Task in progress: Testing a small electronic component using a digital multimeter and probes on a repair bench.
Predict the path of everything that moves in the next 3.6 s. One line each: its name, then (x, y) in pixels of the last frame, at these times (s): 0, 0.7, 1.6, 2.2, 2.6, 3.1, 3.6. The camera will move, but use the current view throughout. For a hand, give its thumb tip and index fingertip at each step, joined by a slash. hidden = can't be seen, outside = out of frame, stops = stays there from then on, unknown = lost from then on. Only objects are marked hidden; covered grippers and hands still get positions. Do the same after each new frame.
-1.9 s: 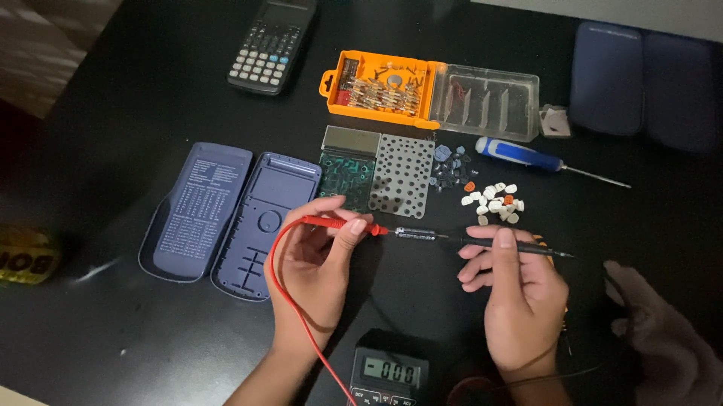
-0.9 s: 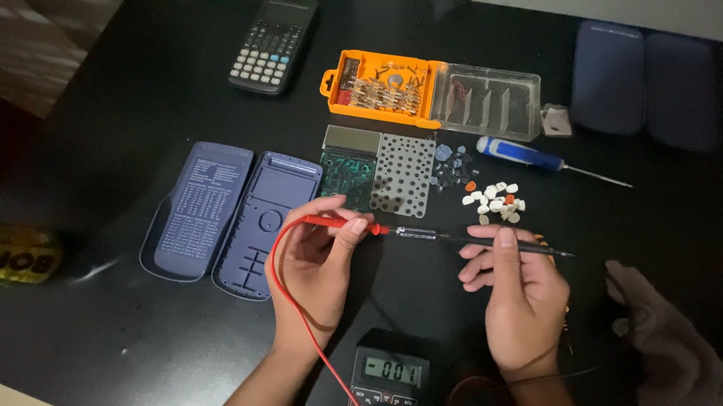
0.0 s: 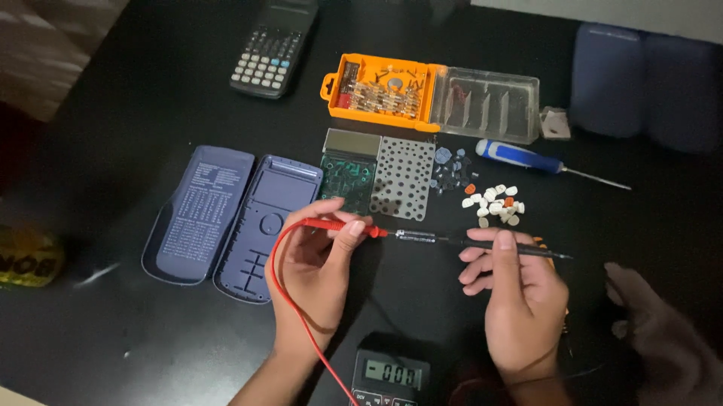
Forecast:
right hand: (506, 235)/(470, 237) (504, 235)/(468, 239) (506, 233)/(472, 236) (501, 235)/(464, 237) (501, 235)/(467, 236) (499, 235)/(462, 255) (498, 233)/(462, 237)

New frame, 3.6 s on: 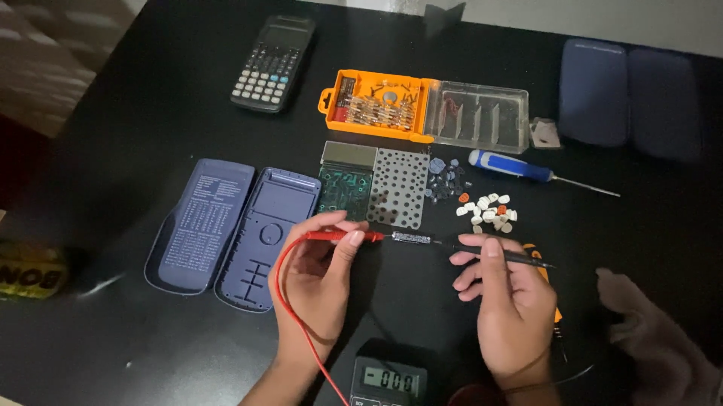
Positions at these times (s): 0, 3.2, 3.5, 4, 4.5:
red multimeter probe: (345, 236) hidden outside hidden hidden
black multimeter probe: (495, 253) (504, 254) (475, 284) (402, 338) (426, 300)
black digital multimeter with dial: (389, 387) (389, 387) outside stops
left hand: (358, 234)/(346, 217) outside outside outside outside
right hand: (491, 241)/(457, 245) (517, 242)/(469, 262) (487, 280)/(445, 273) (391, 338)/(362, 328) (442, 297)/(404, 294)

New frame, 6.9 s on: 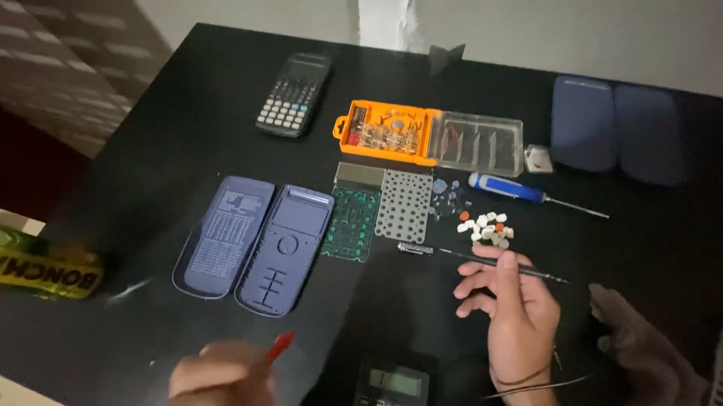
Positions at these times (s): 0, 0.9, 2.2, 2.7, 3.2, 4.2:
red multimeter probe: (275, 350) (360, 236) (367, 246) stops
black multimeter probe: (504, 265) (495, 260) (467, 272) (498, 268) (504, 267) (505, 266)
small AAA battery: (416, 248) (416, 250) (427, 269) stops
left hand: (272, 392)/outside (340, 217)/(318, 198) (385, 246)/(378, 224) (386, 245)/(379, 227) (384, 242)/(374, 216) (384, 242)/(376, 222)
right hand: (508, 254)/(472, 254) (493, 249)/(467, 251) (454, 260)/(437, 252) (485, 260)/(463, 247) (509, 252)/(472, 265) (507, 252)/(472, 265)

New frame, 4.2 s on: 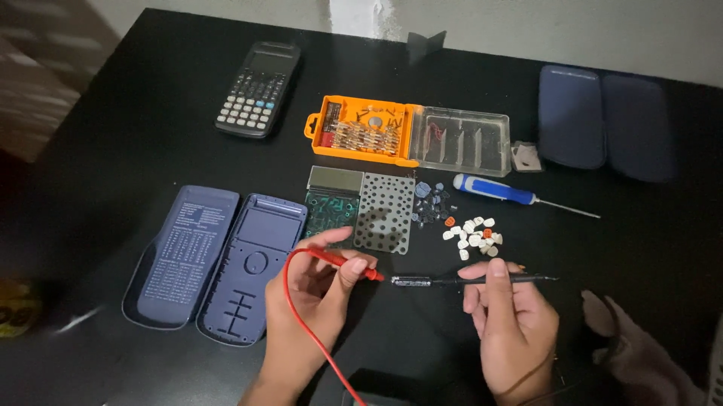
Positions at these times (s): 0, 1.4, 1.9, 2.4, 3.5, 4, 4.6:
red multimeter probe: (348, 265) (345, 266) (342, 265) (344, 267) (343, 269) (337, 268) (332, 270)
black multimeter probe: (495, 279) (488, 279) (481, 277) stops
left hand: (362, 261)/(353, 236) (358, 263)/(351, 246) (359, 264)/(347, 234) (360, 264)/(346, 232) (360, 268)/(346, 237) (352, 269)/(340, 240) (349, 272)/(339, 241)
right hand: (497, 263)/(460, 277) (499, 261)/(466, 277) (496, 255)/(458, 295) (495, 256)/(459, 293) (494, 259)/(465, 274) (493, 265)/(462, 275) (494, 265)/(469, 270)

